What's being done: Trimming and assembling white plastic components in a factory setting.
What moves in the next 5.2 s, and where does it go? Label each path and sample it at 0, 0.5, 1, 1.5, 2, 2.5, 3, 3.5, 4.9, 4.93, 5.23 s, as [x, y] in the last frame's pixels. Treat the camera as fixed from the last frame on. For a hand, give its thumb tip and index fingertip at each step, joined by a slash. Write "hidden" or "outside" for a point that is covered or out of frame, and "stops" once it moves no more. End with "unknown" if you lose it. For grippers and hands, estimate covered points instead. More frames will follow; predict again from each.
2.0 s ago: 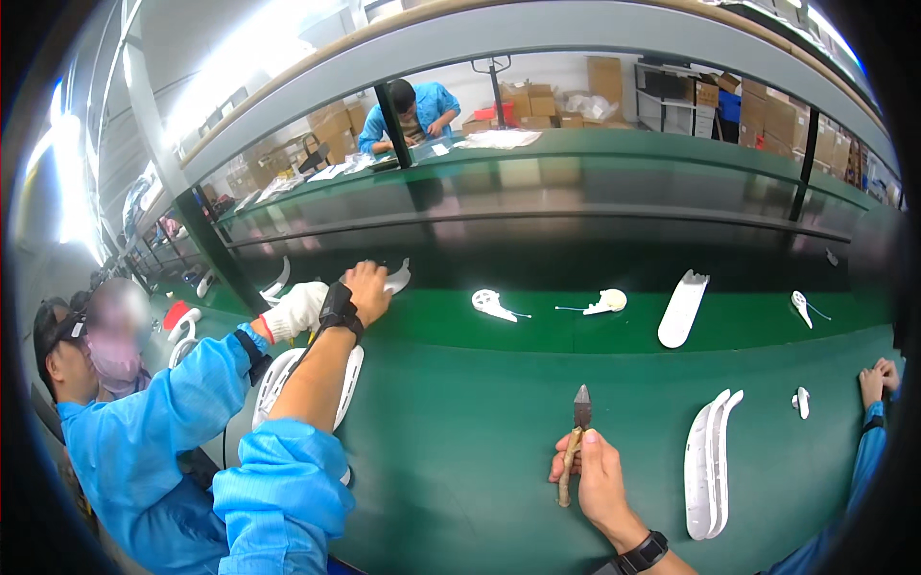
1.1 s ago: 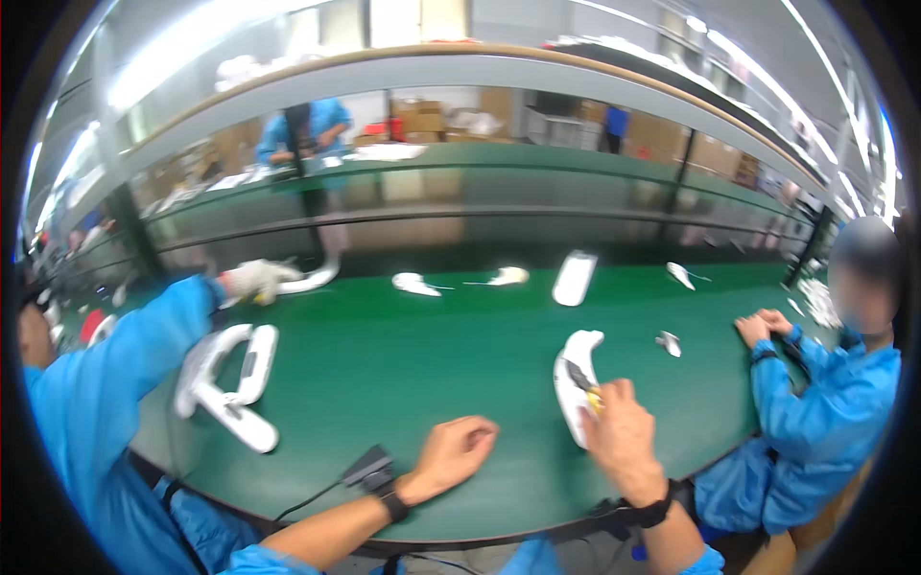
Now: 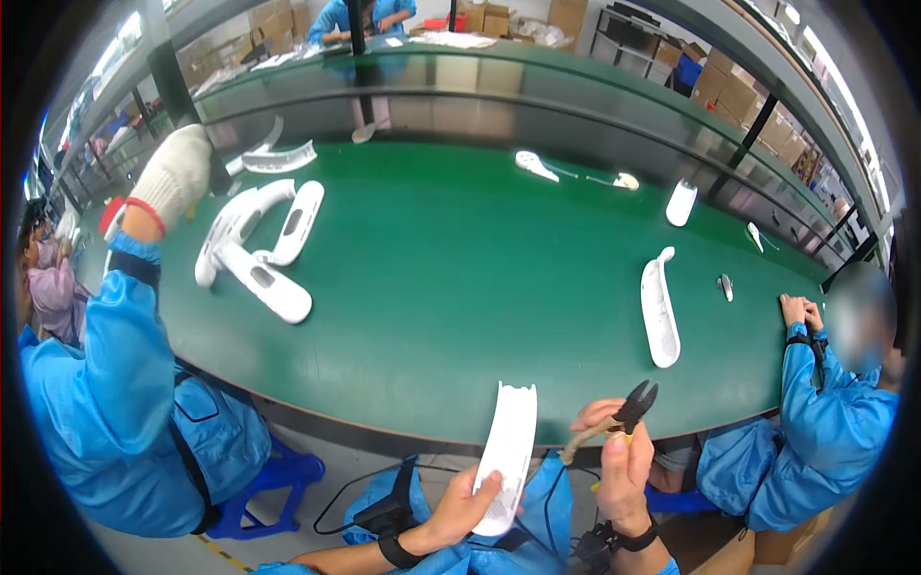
yellow-handled cutting pliers: [622, 418] [595, 412] [563, 435] [554, 433] [551, 431] [545, 439] [551, 458] [540, 443] [642, 406] [635, 414] [584, 429]
curved white perforated shell: [507, 457] [508, 438] [502, 436] [500, 436] [499, 436] [501, 436] [505, 434] [507, 433] [508, 436] stops
left hand: [498, 472]/[516, 480] [506, 454]/[526, 463] [497, 447]/[515, 464] [497, 448]/[510, 468] [491, 454]/[511, 460] [493, 452]/[509, 465] [494, 454]/[508, 465] stops
right hand: [613, 430]/[594, 418] [577, 396]/[564, 405] [546, 414]/[539, 428] [533, 415]/[527, 433] [531, 414]/[530, 437] [523, 419]/[524, 439] [521, 433]/[520, 446] [513, 424]/[516, 439] [635, 391]/[611, 412] [623, 397]/[601, 419] [569, 411]/[552, 429]

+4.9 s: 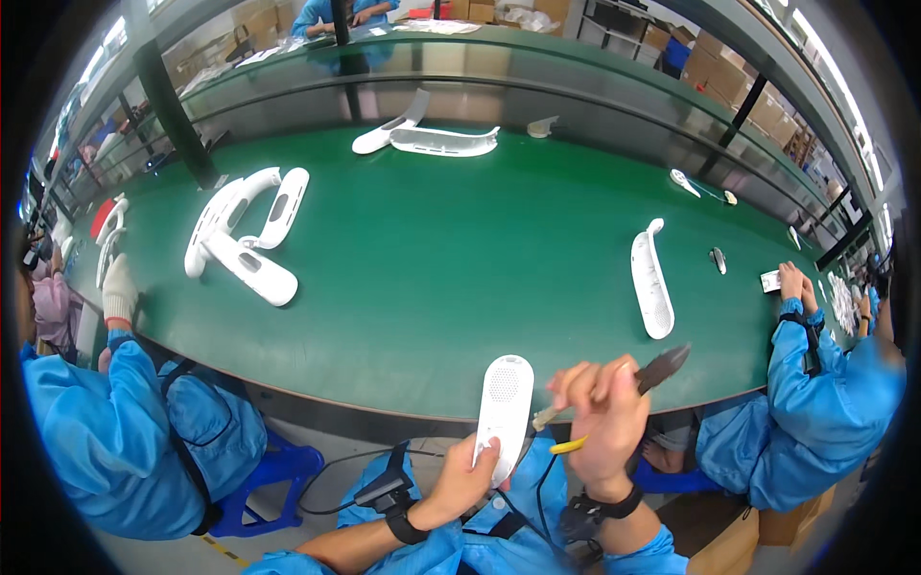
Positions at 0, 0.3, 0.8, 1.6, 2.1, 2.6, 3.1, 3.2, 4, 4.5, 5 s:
yellow-handled cutting pliers: [636, 382] [583, 400] [552, 401] [577, 407] [537, 412] [519, 415] [516, 415] [504, 400] [518, 412] [515, 419] [511, 436]
curved white perforated shell: [504, 417] [496, 418] [486, 418] [483, 413] [477, 411] [474, 413] [472, 417] [471, 417] [480, 422] [483, 417] [482, 409]
left hand: [498, 443]/[511, 449] [496, 439]/[511, 444] [488, 437]/[503, 444] [479, 437]/[494, 443] [479, 437]/[495, 441] [478, 436]/[493, 442] [474, 436]/[489, 446] [476, 433]/[490, 446] [476, 438]/[486, 452] [476, 441]/[486, 449] [475, 435]/[481, 433]
right hand: [622, 365]/[601, 389] [566, 382]/[549, 403] [542, 373]/[525, 410] [525, 379]/[512, 401] [513, 394]/[503, 410] [504, 397]/[501, 419] [482, 411]/[485, 410] [473, 423]/[485, 405] [535, 417]/[559, 403] [522, 431]/[560, 427] [511, 428]/[536, 475]

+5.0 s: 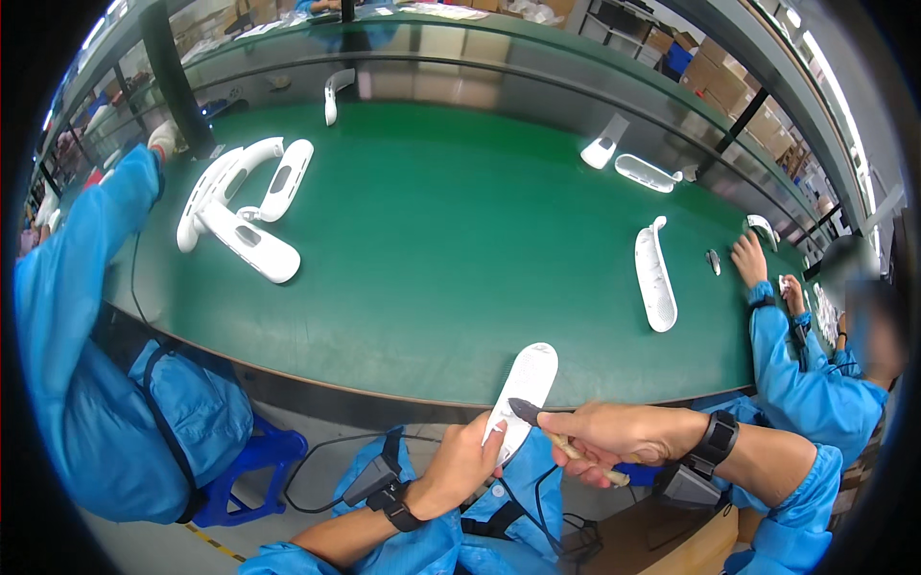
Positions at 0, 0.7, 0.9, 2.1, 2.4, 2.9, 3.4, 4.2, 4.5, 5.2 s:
yellow-handled cutting pliers: [548, 425] [646, 194] [629, 163] [622, 363] [618, 393] [588, 411] [573, 420] [570, 425] [573, 415] [560, 432]
curved white perforated shell: [521, 400] [520, 120] [659, 160] stops
curved white perforated shell: [604, 144] [604, 144] [627, 156] [502, 374] [500, 398] [512, 398] [513, 396] [518, 391] [514, 394] [524, 389]
left hand: [507, 425]/[508, 423] [498, 105]/[485, 122] [507, 196]/[494, 178] [503, 378]/[513, 373] [496, 418]/[507, 425] [505, 417]/[515, 424] [501, 418]/[511, 430] [506, 420]/[512, 429] [506, 424]/[517, 424] [507, 423]/[516, 434]
right hand: [548, 418]/[572, 463] [643, 210]/[659, 208] [621, 177]/[633, 173] [627, 374]/[592, 377] [599, 386]/[577, 398] [572, 388]/[565, 409] [564, 401]/[559, 421] [548, 401]/[545, 419] [556, 390]/[549, 410] [536, 411]/[531, 424]

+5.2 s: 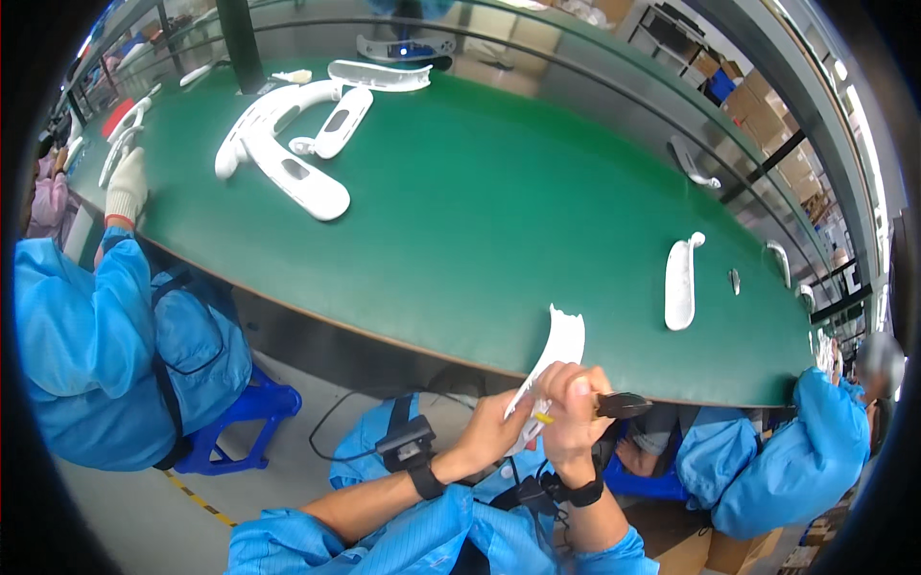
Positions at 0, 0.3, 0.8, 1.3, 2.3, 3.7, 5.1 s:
yellow-handled cutting pliers: [597, 407] [618, 409] [621, 416] [658, 381] [641, 365] [617, 356] [589, 388]
curved white perforated shell: [551, 367] [549, 367] [536, 370] [568, 469] [534, 365] [529, 368] [535, 378]
left hand: [532, 398]/[537, 411] [535, 395]/[537, 408] [528, 393]/[542, 401] [531, 418]/[559, 395] [522, 394]/[528, 413] [520, 401]/[520, 420] [522, 403]/[523, 416]
right hand: [577, 381]/[567, 397] [584, 379]/[580, 396] [622, 386]/[618, 401] [620, 392]/[612, 390] [635, 342]/[620, 363] [610, 341]/[602, 364] [561, 411]/[574, 360]

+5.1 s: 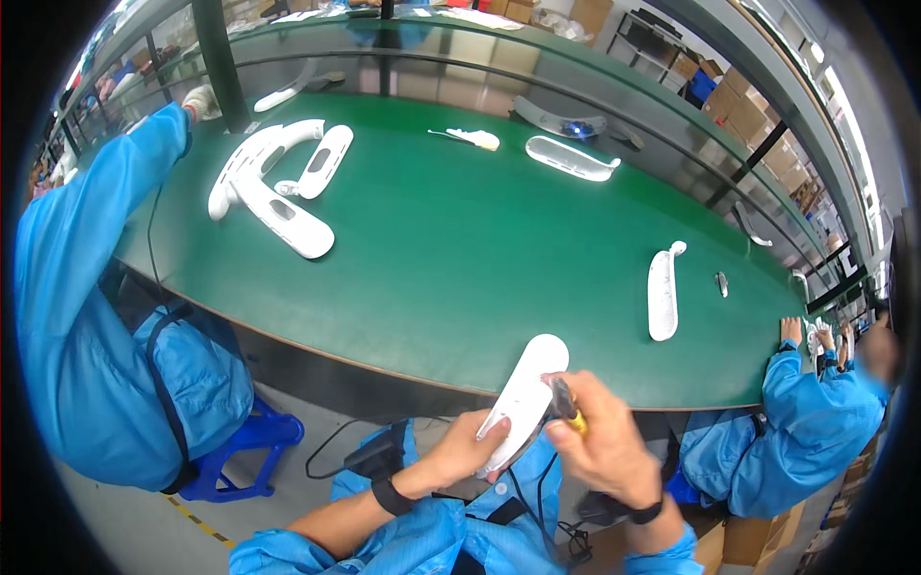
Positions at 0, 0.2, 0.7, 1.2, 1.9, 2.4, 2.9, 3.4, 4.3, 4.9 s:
yellow-handled cutting pliers: [567, 407] [571, 394] [557, 391] [556, 400] [556, 425] [662, 376] [692, 364] [703, 382] [677, 389] [656, 394]
curved white perforated shell: [521, 400] [518, 403] [518, 398] [520, 398] [526, 392] [508, 179] [555, 119] stops
curved white plastic cover: hidden hidden hidden hidden [273, 104] [273, 104] [273, 104] [273, 104] [304, 111] [397, 86]
left hand: [510, 423]/[513, 435] [505, 421]/[508, 435] [502, 421]/[503, 441] [499, 422]/[499, 441] [496, 428]/[486, 428] [501, 178]/[506, 187] [610, 191]/[608, 170] [457, 133]/[453, 137] [285, 109]/[286, 106] [402, 73]/[395, 63]
right hand: [541, 429]/[552, 381] [581, 406]/[602, 376] [571, 402]/[585, 371] [568, 416]/[599, 404] [560, 408]/[567, 459] [676, 374]/[643, 412] [703, 371]/[674, 369] [702, 386]/[678, 381] [685, 424]/[677, 387] [637, 390]/[630, 377]

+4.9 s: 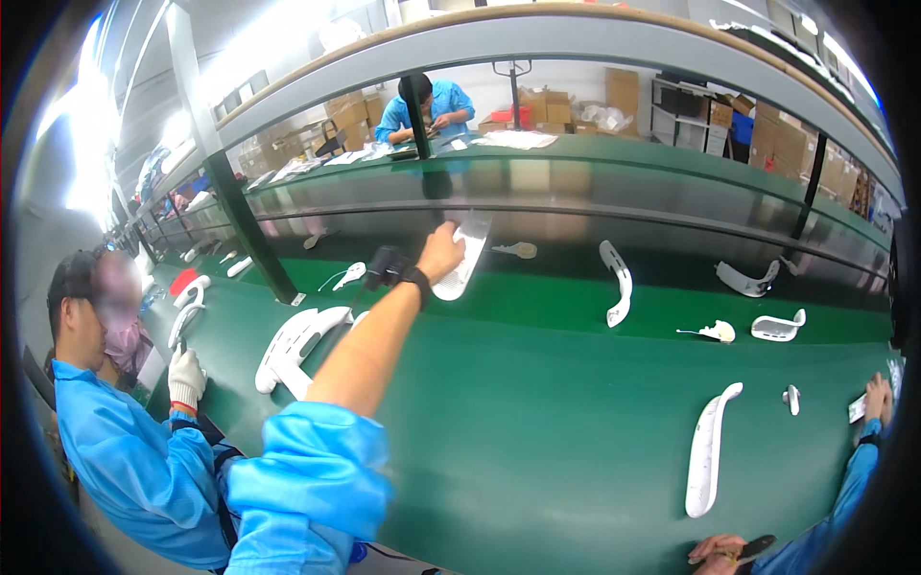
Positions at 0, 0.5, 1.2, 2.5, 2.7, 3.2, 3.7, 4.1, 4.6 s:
yellow-handled cutting pliers: [741, 555] [677, 481] outside outside outside outside outside outside outside
curved white shell with hinge: [707, 450] [689, 427] [487, 563] [503, 554] [506, 551] [511, 552] [511, 544] [500, 546] [511, 546]
curved white plastic cover: [460, 259] [509, 328] stops
left hand: [464, 239]/[456, 227] [584, 372]/[579, 340] [486, 562]/[499, 558] [494, 572]/[513, 574] [492, 570]/outside [494, 569]/outside [495, 566]/[509, 571] [484, 562]/outside [494, 563]/[505, 573]
right hand: [721, 558]/[718, 541] [672, 488]/[686, 477] outside [511, 555]/[512, 569] [508, 565]/outside [504, 574]/outside [488, 563]/[499, 574] [465, 557]/[482, 569] [458, 551]/[477, 563]

